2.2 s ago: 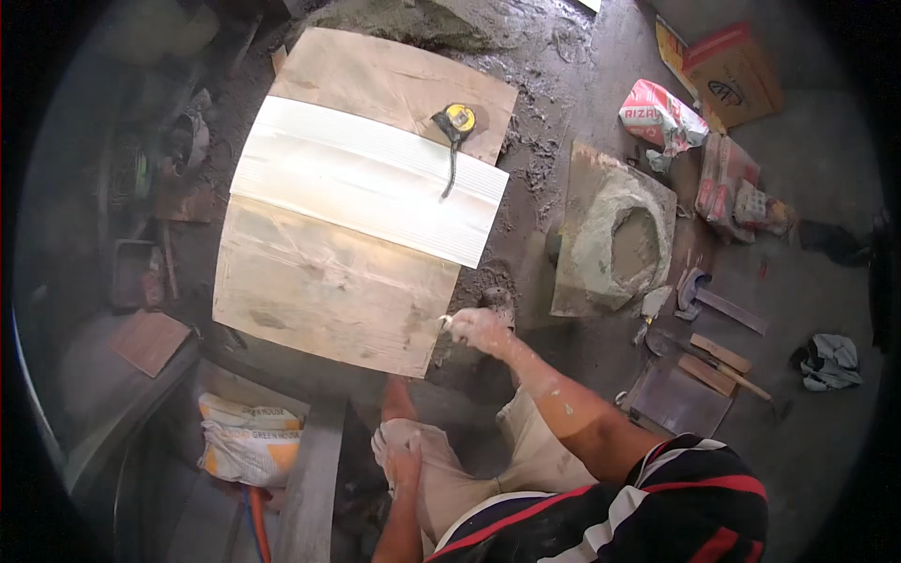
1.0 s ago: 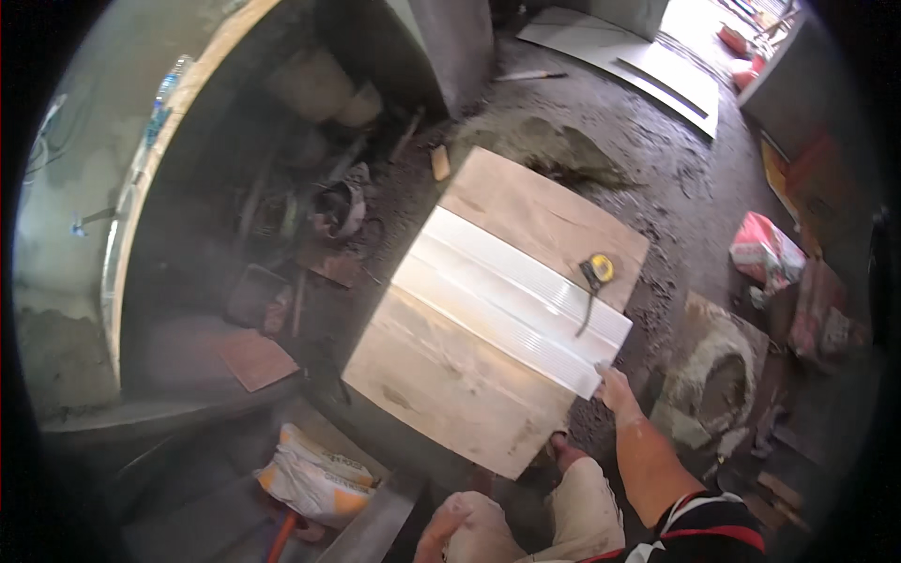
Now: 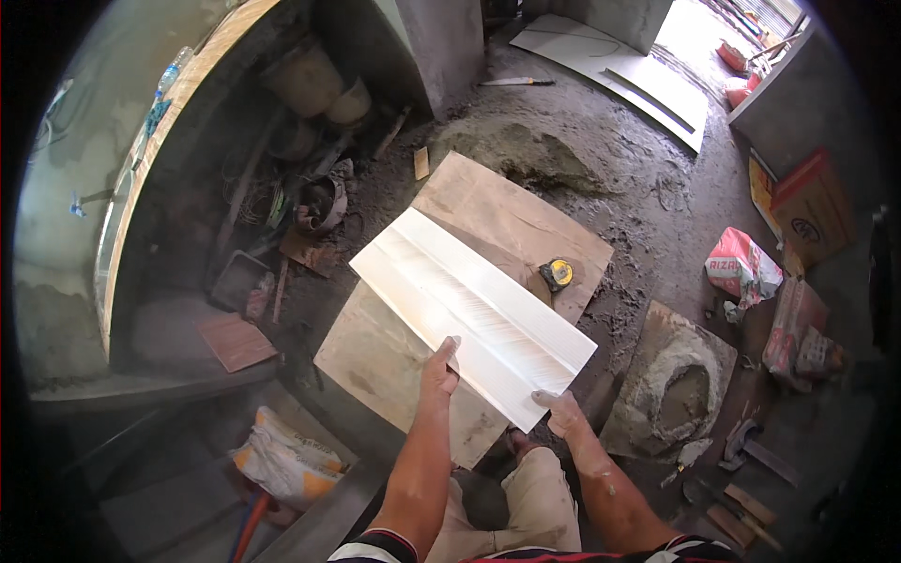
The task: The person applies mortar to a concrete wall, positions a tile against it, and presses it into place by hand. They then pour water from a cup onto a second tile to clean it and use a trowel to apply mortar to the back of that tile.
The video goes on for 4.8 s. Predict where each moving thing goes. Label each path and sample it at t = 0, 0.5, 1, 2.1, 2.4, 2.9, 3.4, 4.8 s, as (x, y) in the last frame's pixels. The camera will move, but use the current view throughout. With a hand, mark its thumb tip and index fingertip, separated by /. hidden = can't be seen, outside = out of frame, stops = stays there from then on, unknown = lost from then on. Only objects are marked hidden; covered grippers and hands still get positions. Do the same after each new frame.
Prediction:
white ribbed rectangular tile: (473, 315) (376, 346) (369, 365) (285, 334) (291, 350) (262, 288) (194, 135) outside
left hand: (451, 340)/(454, 335) (353, 397)/(363, 374) (311, 428)/(337, 412) (205, 303)/(213, 306) (207, 320)/(215, 322) (130, 159)/(139, 154) (185, 106)/(187, 93) (204, 41)/(196, 37)
right hand: (536, 395)/(534, 381) (549, 492)/(535, 489) (449, 428)/(448, 400) (435, 423)/(460, 420) (400, 423)/(412, 424) (362, 391)/(387, 401) (298, 288)/(314, 287) outside

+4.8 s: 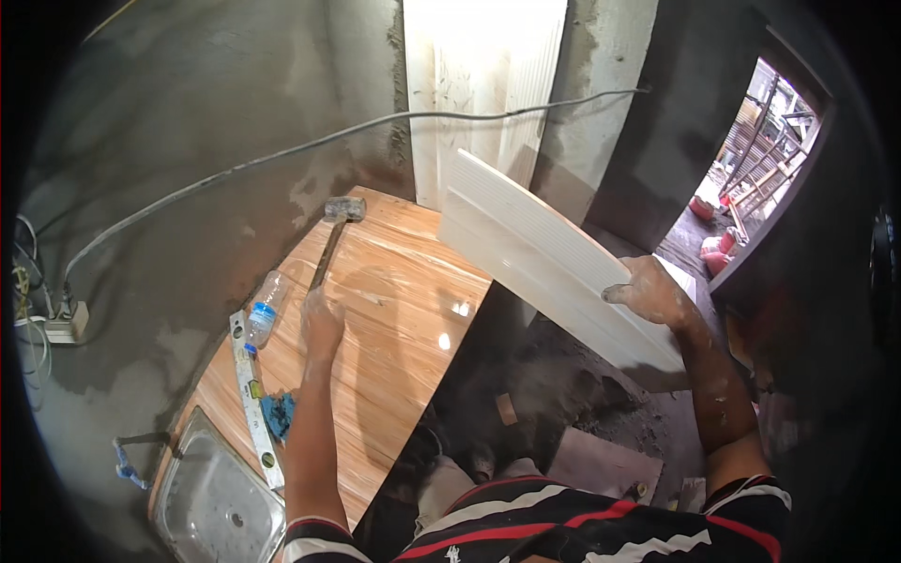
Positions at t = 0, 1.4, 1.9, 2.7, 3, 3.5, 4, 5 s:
white ribbed rectangular tile: (566, 274) (423, 143) (388, 102) (369, 105) (358, 98) (347, 90) (358, 87) (365, 89)
left hand: (343, 306)/(322, 288) (340, 253)/(328, 239) (339, 147)/(324, 139) (414, 63)/(346, 44) (411, 66)/(349, 45) (388, 72)/(346, 47) (376, 18)/outside (381, 9)/outside
right hand: (612, 296)/(612, 279) (436, 122)/(437, 119) (405, 90)/(407, 89) (378, 104)/(383, 99) (378, 111)/(381, 105) (373, 111)/(376, 100) (372, 112)/(377, 107) (399, 116)/(408, 120)

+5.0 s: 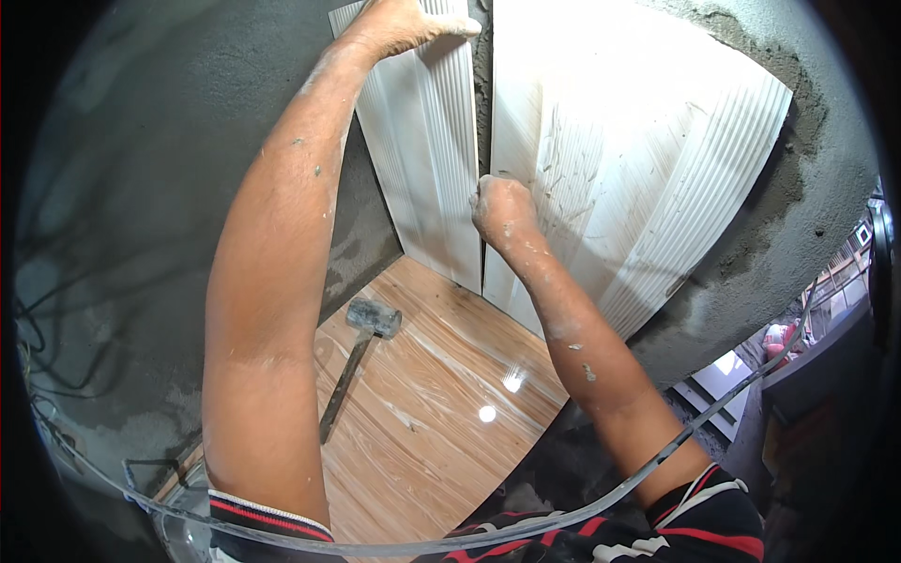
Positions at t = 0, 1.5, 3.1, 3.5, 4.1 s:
white ribbed rectangular tile: (425, 155) (436, 148) (446, 147) (444, 153) (439, 156)
left hand: (455, 26)/(456, 3) (468, 13)/outside (470, 15)/outside (487, 16)/outside (480, 15)/outside
right hand: (475, 196)/(486, 201) (444, 220)/(454, 210) (843, 328)/(839, 314) unknown

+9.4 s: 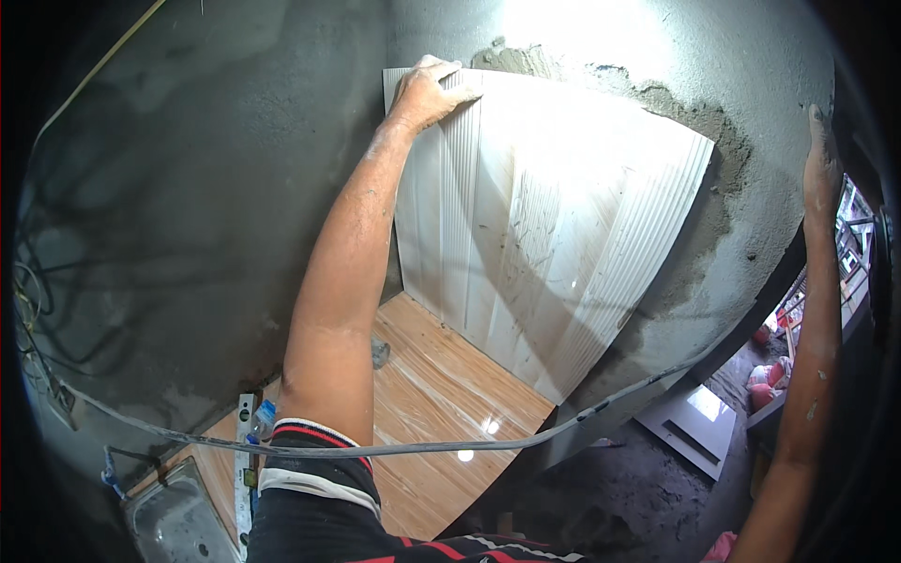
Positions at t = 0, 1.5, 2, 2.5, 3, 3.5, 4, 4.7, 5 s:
white ribbed rectangular tile: (436, 204) hidden hidden hidden (437, 207) (436, 208) (432, 206) (418, 207) (413, 209)

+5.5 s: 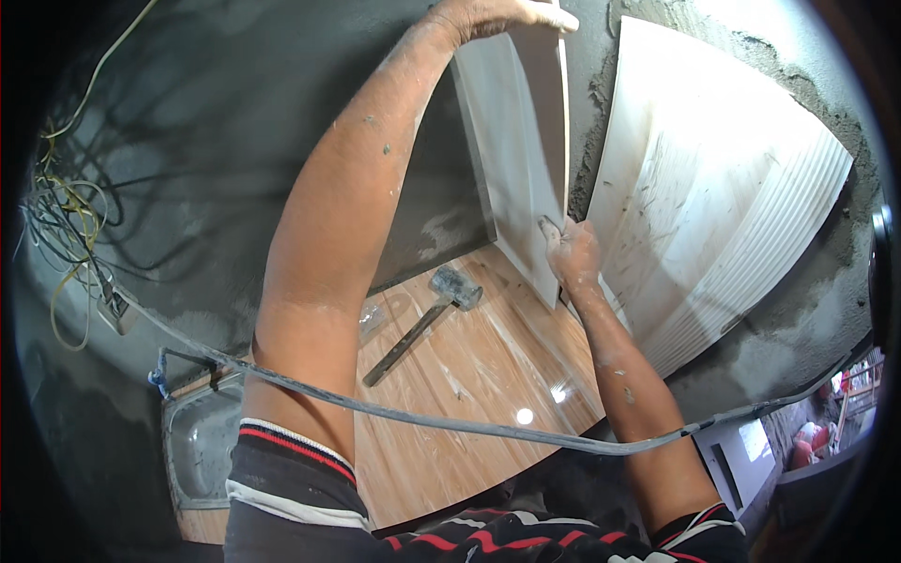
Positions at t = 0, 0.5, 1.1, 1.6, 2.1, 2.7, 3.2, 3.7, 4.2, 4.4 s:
white ribbed rectangular tile: (518, 162) (527, 192) (498, 304) (414, 408) (344, 437) (273, 467) (246, 473) (243, 472) (227, 468) (248, 467)
left hand: (561, 19)/(554, 2) outside (445, 257)/(419, 244) (358, 348)/(356, 348) (296, 378)/(295, 376) (245, 418)/(246, 417) (213, 437)/(213, 439) (212, 440)/(211, 443) (190, 436)/(196, 433) (204, 436)/(208, 431)
right hand: (544, 226)/(554, 223) (583, 232)/(581, 235) (562, 321)/(557, 315) (456, 430)/(457, 418) (367, 463)/(369, 457) (289, 494)/(295, 494) (251, 501)/(268, 509) (252, 496)/(278, 512) (224, 509)/(236, 506) (244, 527)/(251, 515)

